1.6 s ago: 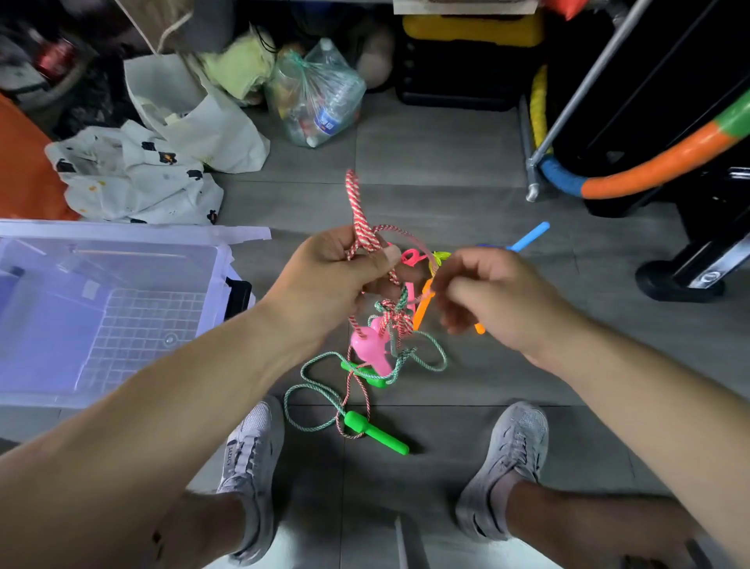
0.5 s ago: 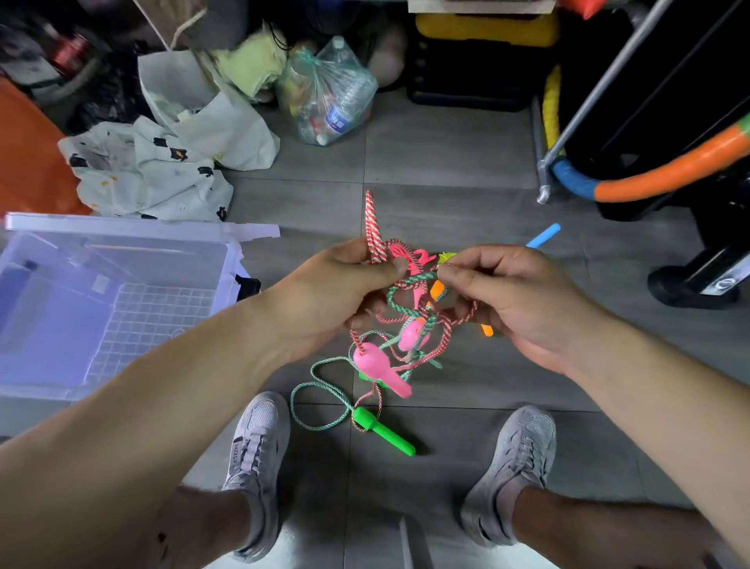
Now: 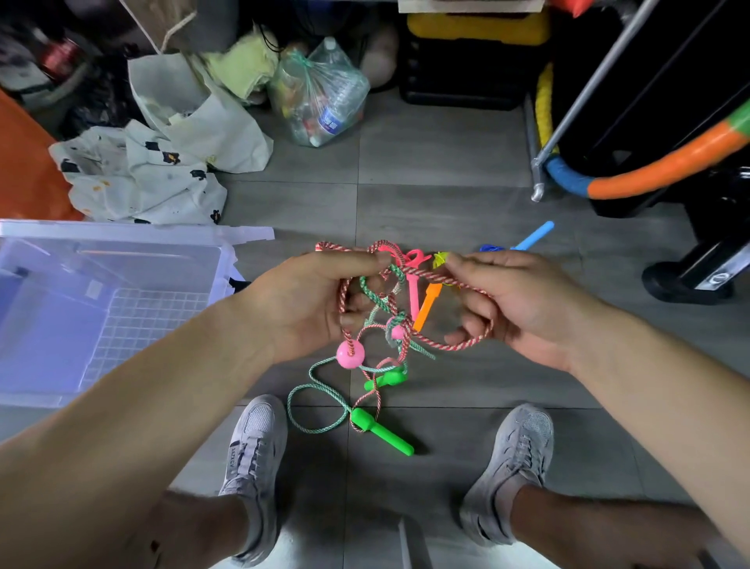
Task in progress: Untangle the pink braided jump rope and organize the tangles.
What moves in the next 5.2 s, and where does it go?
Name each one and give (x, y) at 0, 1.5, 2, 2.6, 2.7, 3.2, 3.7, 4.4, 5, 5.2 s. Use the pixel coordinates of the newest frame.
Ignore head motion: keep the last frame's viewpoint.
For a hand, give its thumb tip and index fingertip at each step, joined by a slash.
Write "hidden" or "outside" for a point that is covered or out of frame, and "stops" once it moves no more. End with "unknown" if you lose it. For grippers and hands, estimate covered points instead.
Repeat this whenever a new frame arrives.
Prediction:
pink braided jump rope: (393, 305) (370, 325) (383, 321) (372, 318) (370, 326) (383, 313) (373, 328) (421, 326) (391, 330) (387, 342)
green braided jump rope: (366, 373) (370, 375) (366, 377) (364, 376) (362, 378) (361, 371) (362, 371) (356, 378) (357, 376) (350, 380)
left hand: (394, 269)/(396, 266) (400, 285)/(404, 281) (382, 283)/(379, 267) (397, 304)/(400, 303) (399, 306)/(404, 306) (374, 277)/(374, 264) (387, 291)/(392, 282) (415, 312)/(412, 304) (407, 290)/(402, 324) (414, 313)/(401, 342)
right hand: (442, 261)/(435, 279) (423, 263)/(418, 241) (443, 266)/(451, 273) (412, 287)/(410, 265) (410, 288)/(408, 263) (500, 225)/(495, 246) (408, 298)/(411, 305) (470, 210)/(446, 231) (432, 250)/(420, 235) (400, 285)/(397, 221)

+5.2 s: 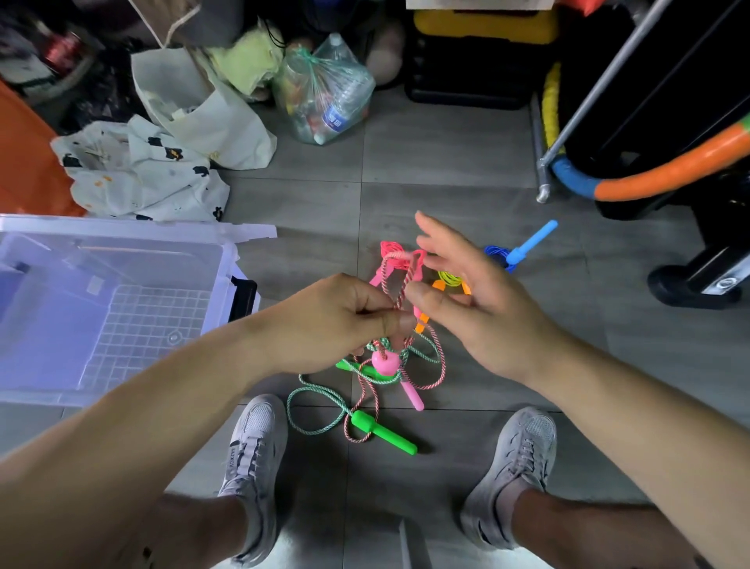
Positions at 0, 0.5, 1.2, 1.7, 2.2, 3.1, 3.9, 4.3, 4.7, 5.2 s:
pink braided jump rope: (393, 346) (392, 343) (372, 352) (412, 294) (390, 360) (390, 370) (411, 377) (407, 381) (396, 366) (398, 360)
green braided jump rope: (355, 385) (349, 384) (363, 378) (349, 371) (345, 359) (348, 372) (357, 359) (354, 362) (357, 368) (358, 395)
left hand: (421, 317)/(408, 347) (405, 323)/(398, 341) (407, 328)/(388, 307) (376, 273)/(341, 297) (352, 225)/(365, 246) (309, 331)/(315, 331) (382, 394)/(397, 354) (384, 374)/(385, 373) (384, 363)/(381, 361) (392, 335)/(391, 333)
right hand: (407, 289)/(405, 222) (488, 204)/(476, 241) (394, 309)/(405, 323) (501, 223)/(493, 242) (426, 325)/(439, 294) (414, 375)/(415, 377) (429, 415)/(438, 416) (427, 392)/(431, 393) (400, 366)/(410, 371) (396, 321)/(397, 329)

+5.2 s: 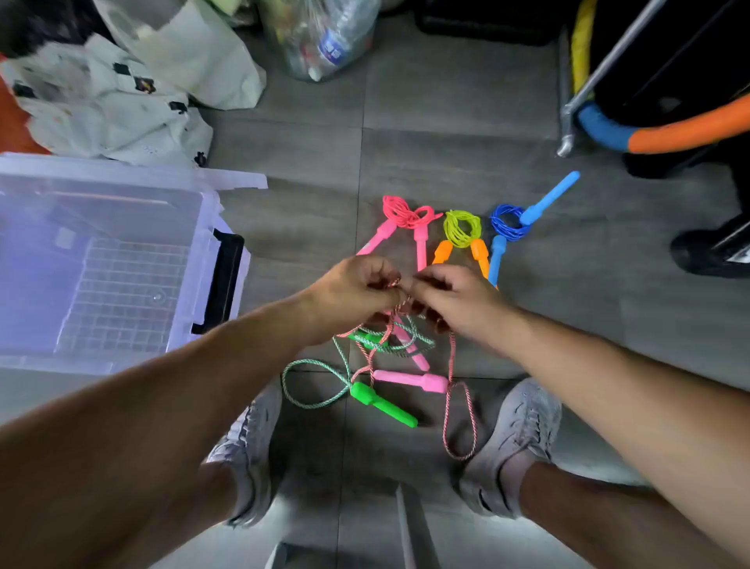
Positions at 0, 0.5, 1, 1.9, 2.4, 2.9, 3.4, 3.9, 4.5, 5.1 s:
pink braided jump rope: (404, 328) (390, 365) (379, 284) (411, 255) (442, 260) (425, 271) (399, 260) (419, 280) (424, 316) (417, 330)
green braided jump rope: (366, 352) (366, 352) (366, 352) (366, 352) (366, 352) (366, 352) (357, 350) (361, 356) (371, 383) (332, 407)
left hand: (397, 300)/(396, 297) (412, 288)/(405, 296) (326, 107)/(343, 111) (335, 71)/(359, 99) (398, 345)/(363, 339) (348, 232)/(358, 251) (361, 207)/(364, 208) (407, 256)/(407, 275) (393, 319)/(391, 316) (394, 161)/(402, 172)
right hand: (402, 283)/(403, 293) (464, 220)/(498, 245) (492, 201)/(514, 258) (402, 264)/(405, 272) (493, 160)/(493, 179) (469, 233)/(475, 245) (387, 306)/(397, 286) (418, 295)/(418, 270) (403, 297)/(414, 284) (410, 361)/(412, 322)

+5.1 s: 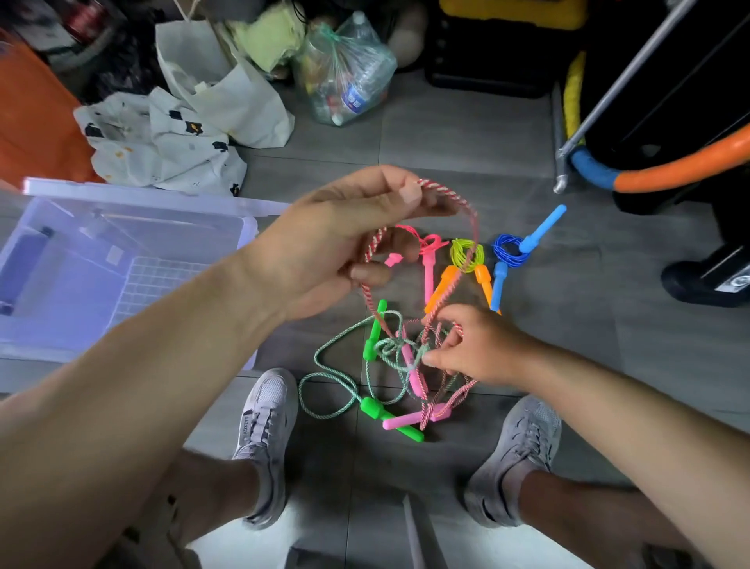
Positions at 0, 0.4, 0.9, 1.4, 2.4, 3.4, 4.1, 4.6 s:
pink braided jump rope: (428, 323) (430, 324) (408, 324) (414, 326) (428, 319) (429, 305) (403, 285) (397, 289)
left hand: (415, 200)/(420, 207) (422, 182)/(445, 183) (343, 204)/(323, 185) (401, 257)/(404, 272) (410, 241)/(398, 269) (443, 325)/(440, 309) (401, 216)/(405, 221) (395, 228)/(398, 231)
right hand: (420, 358)/(422, 327) (387, 357)/(372, 301) (429, 333)/(442, 343) (450, 301)/(465, 305) (460, 313)/(462, 315) (460, 253)/(454, 264) (404, 350)/(404, 330) (401, 340)/(396, 347)

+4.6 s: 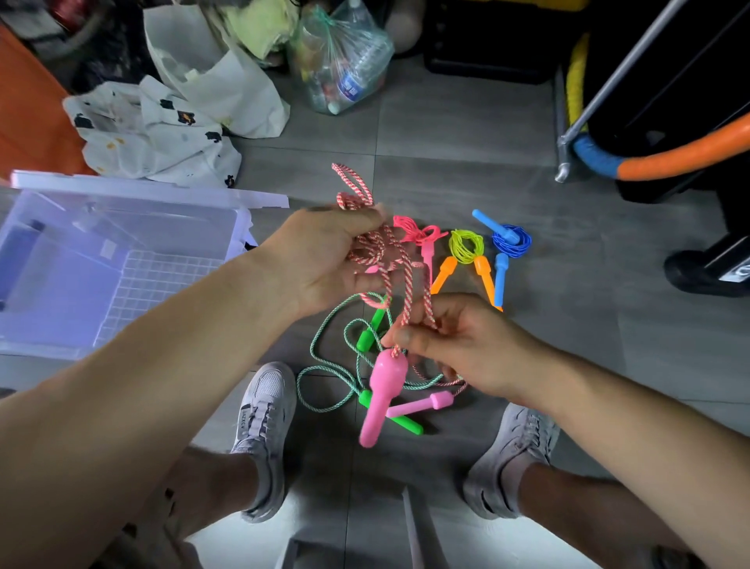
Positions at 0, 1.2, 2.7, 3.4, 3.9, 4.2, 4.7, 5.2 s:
pink braided jump rope: (393, 282) (383, 311) (399, 329) (390, 314) (393, 321) (397, 336) (356, 319) (374, 335)
left hand: (390, 218)/(392, 221) (323, 219)/(320, 220) (447, 287)/(440, 273) (420, 257)/(413, 261) (417, 278)/(416, 271) (432, 322)/(431, 318) (362, 277)/(358, 283) (393, 317)/(384, 315)
right hand: (396, 334)/(391, 341) (477, 356)/(499, 366) (428, 310)/(432, 250) (429, 315)/(422, 283) (438, 296)/(438, 294) (438, 306)/(448, 300) (454, 360)/(459, 374) (458, 344)/(457, 356)

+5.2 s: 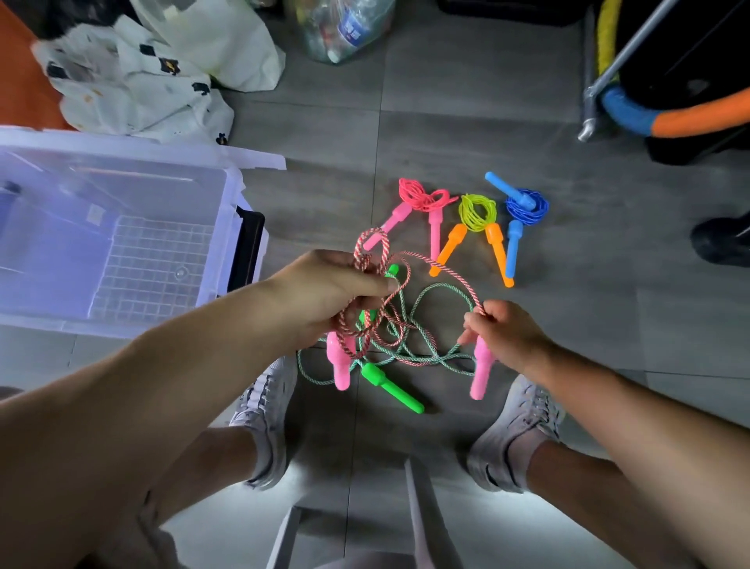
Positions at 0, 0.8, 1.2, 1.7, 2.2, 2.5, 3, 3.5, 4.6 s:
pink braided jump rope: (377, 307) (376, 317) (371, 311) (376, 260) (413, 269) (416, 301) (404, 278) (398, 268) (381, 242)
left hand: (398, 289)/(388, 287) (363, 263)/(378, 271) (365, 169)/(412, 159) (347, 159)/(371, 137) (434, 227)/(469, 223) (443, 255)/(491, 233) (414, 175)/(473, 153) (414, 201)/(446, 147) (383, 149)/(409, 117)
right hand: (468, 317)/(467, 330) (440, 353)/(445, 341) (405, 270)/(399, 271) (448, 236)/(453, 269) (448, 232)/(484, 210) (486, 216)/(478, 201) (450, 194)/(438, 234) (429, 287)/(468, 297) (411, 310)/(470, 325)

